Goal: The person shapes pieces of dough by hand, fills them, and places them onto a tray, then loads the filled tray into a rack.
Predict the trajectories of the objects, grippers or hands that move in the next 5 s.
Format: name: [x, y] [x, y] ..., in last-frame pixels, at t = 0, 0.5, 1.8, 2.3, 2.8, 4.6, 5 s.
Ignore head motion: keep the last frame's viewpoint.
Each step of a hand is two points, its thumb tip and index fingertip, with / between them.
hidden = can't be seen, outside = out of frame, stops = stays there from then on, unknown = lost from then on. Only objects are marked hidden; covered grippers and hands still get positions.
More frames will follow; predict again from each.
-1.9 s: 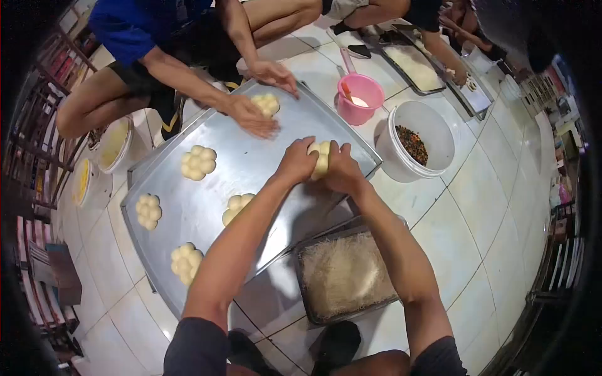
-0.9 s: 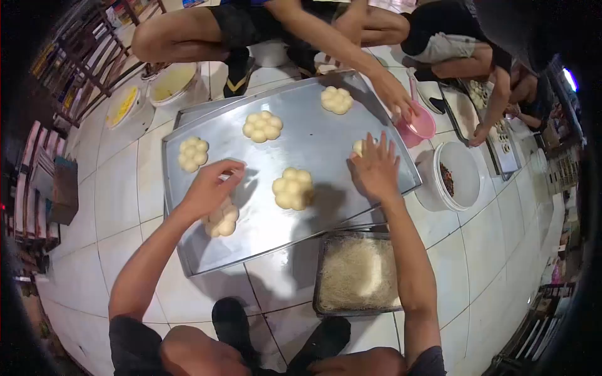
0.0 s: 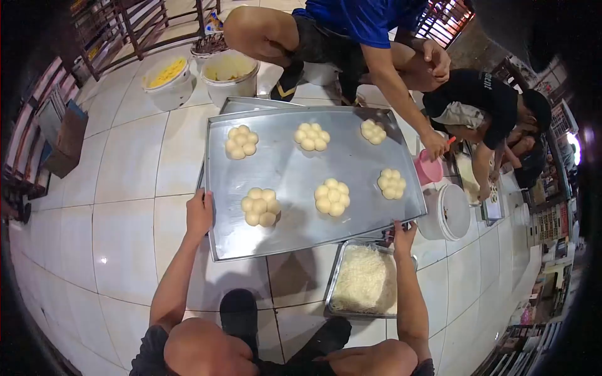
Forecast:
flower-shaped dough cluster: [391, 183] [396, 184] [389, 183] [390, 185] [391, 183] [419, 185] hidden
large metal baking tray with dough clusters: [309, 177] [309, 176] [308, 174] [308, 175] [310, 174] [284, 213] outside
left hand: [209, 195]/[207, 196] [212, 192]/[210, 195] [208, 192]/[207, 199] [208, 193]/[207, 198] [210, 191]/[208, 198] [107, 241]/[112, 262] unknown
right hand: [397, 221]/[406, 219] [398, 220]/[406, 219] [394, 219]/[404, 218] [395, 221]/[404, 220] [397, 219]/[406, 219] [424, 275]/[427, 265] unknown

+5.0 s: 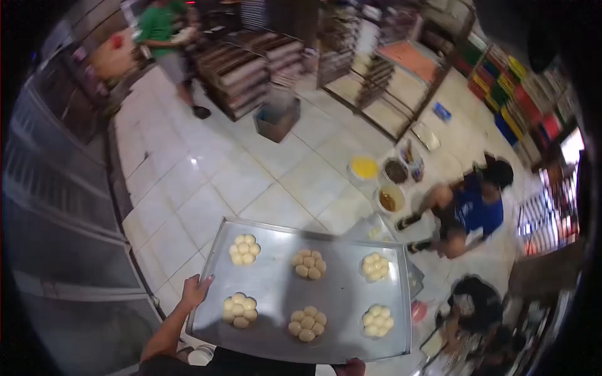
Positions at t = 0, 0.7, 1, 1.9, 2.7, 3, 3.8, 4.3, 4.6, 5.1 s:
flower-shaped dough cluster: [378, 321] [124, 159] [121, 92] [126, 67] [117, 75] [104, 65] [93, 64] [87, 88] [73, 102] [56, 104]
large metal baking tray with dough clusters: [306, 293] [101, 190] [97, 132] [110, 95] [99, 101] [88, 92] [82, 82] [79, 98] [70, 104] [59, 99]
metal-framed frosted cabinet door: hidden [57, 140] [57, 140] [61, 120] [63, 108] [73, 85] stops
left hand: [209, 280]/[203, 287] [80, 238]/[83, 248] [72, 181]/[75, 193] [67, 125]/[65, 131] [62, 150]/[64, 148] [88, 113]/[90, 117] [77, 103]/[77, 102] [66, 123]/[68, 122] [87, 103]/[85, 106] [57, 108]/[56, 111]
right hand: [347, 356]/[345, 351] [154, 236]/[152, 234] [135, 144]/[133, 145] [122, 95]/[122, 96] [114, 95]/[113, 99] [106, 83]/[104, 87] [110, 53]/[105, 58] [102, 87]/[102, 85] [83, 96]/[82, 96] [109, 48]/[109, 50]

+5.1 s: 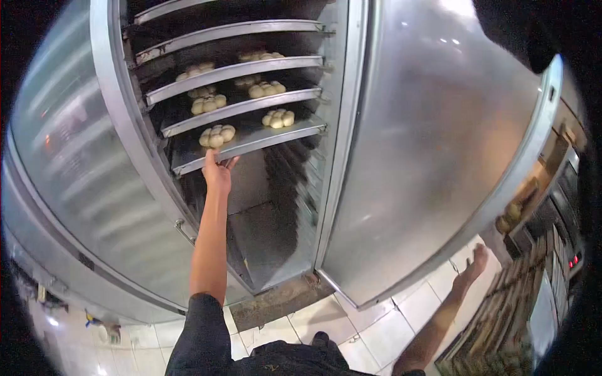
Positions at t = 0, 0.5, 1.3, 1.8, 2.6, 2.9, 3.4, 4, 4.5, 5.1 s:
flower-shaped dough cluster: [217, 136] [218, 155] hidden hidden hidden hidden hidden hidden hidden hidden
large metal baking tray with dough clusters: [246, 132] [249, 151] hidden hidden hidden hidden hidden hidden hidden hidden
metal-framed frosted cabinet door: [433, 160] [434, 170] [280, 238] hidden hidden hidden hidden hidden hidden hidden
left hand: [210, 151]/[215, 146] [240, 220]/[240, 212] outside outside outside outside outside outside outside outside
right hand: [482, 253]/[478, 245] [432, 293]/[423, 291] [217, 292]/[214, 288] [152, 355]/[151, 353] [126, 372]/[129, 371] [107, 372]/[110, 371] outside outside outside outside

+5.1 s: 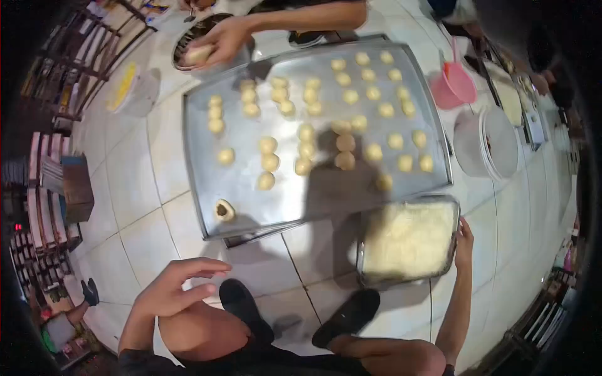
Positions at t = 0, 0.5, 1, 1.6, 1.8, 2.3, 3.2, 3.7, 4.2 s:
metal pan of grated cheese: [408, 240] [386, 257] [377, 261] [376, 256] [373, 255] [348, 273] [341, 249] stops
dough piece with chocolate filling: [223, 211] [223, 211] [223, 211] [223, 211] [223, 211] [231, 240] [302, 249] [318, 242] [342, 264]
left hand: [212, 288]/[222, 269] [219, 216]/[221, 206] [219, 224]/[217, 226] [225, 220]/[224, 222] [225, 216]/[225, 218] [222, 228]/[227, 224] [284, 238]/[301, 235] [301, 233]/[316, 229] [323, 260]/[337, 251]
right hand: [456, 231]/[458, 215] [433, 241]/[431, 226] [428, 262]/[430, 259] [424, 247]/[423, 248] [423, 247]/[423, 247] [404, 256]/[404, 252] [341, 276]/[338, 266] [338, 271]/[337, 262] [356, 282]/[361, 272]

